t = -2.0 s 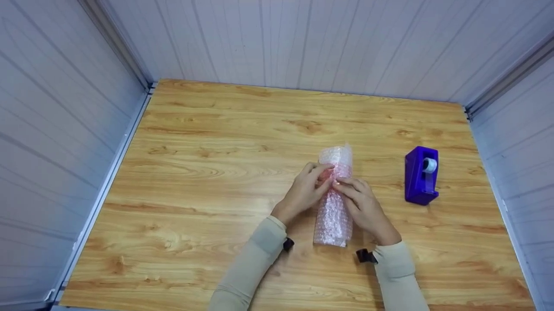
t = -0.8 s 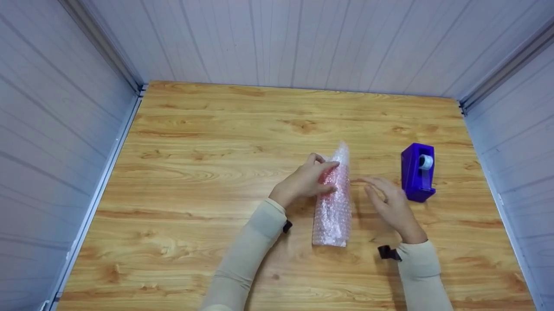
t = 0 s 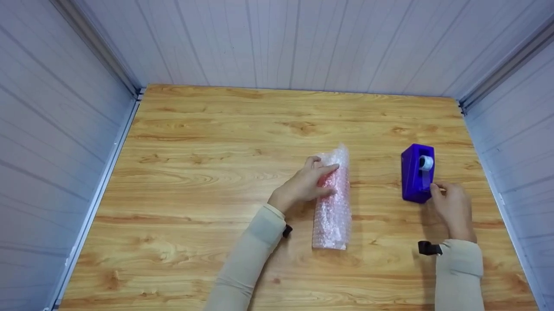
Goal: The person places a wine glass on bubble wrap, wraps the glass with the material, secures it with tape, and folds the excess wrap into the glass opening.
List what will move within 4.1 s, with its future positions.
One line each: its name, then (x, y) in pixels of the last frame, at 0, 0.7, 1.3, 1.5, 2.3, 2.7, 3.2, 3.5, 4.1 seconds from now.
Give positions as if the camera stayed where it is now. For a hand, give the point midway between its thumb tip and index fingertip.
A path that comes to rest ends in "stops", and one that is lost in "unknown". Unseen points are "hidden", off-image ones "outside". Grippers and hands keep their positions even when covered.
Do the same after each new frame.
right hand: (430, 182) (428, 182) (431, 183) (432, 185) (432, 191) (433, 199) (432, 197) (428, 199) (418, 200)

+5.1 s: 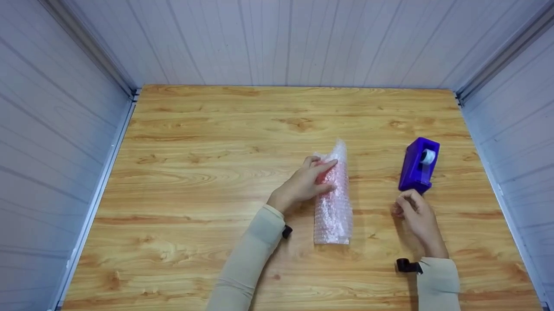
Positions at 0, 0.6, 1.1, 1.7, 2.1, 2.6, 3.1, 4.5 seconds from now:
piece of clear tape: hidden (366, 180) (338, 174) (331, 177) hidden hidden hidden hidden
left hand: (333, 172) (334, 172) (335, 172) (335, 172) (335, 172) (335, 172) (335, 173) (319, 171)
right hand: (395, 197) (370, 185) (340, 176) (335, 177) stops

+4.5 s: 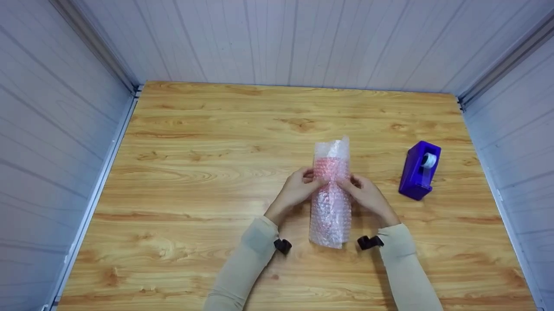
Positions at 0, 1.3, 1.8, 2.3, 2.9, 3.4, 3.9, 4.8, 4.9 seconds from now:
red wine glass in pink bubble wrap: (331, 193) (345, 177) (348, 177) (348, 178) (348, 179) (346, 180) (344, 182) stops
left hand: (320, 172) (329, 173) (331, 173) (330, 178) (335, 181) (337, 182) stops
right hand: (337, 179) (346, 179) (351, 179) (360, 179) (358, 184) (356, 188) (354, 190) (348, 189) (348, 189)

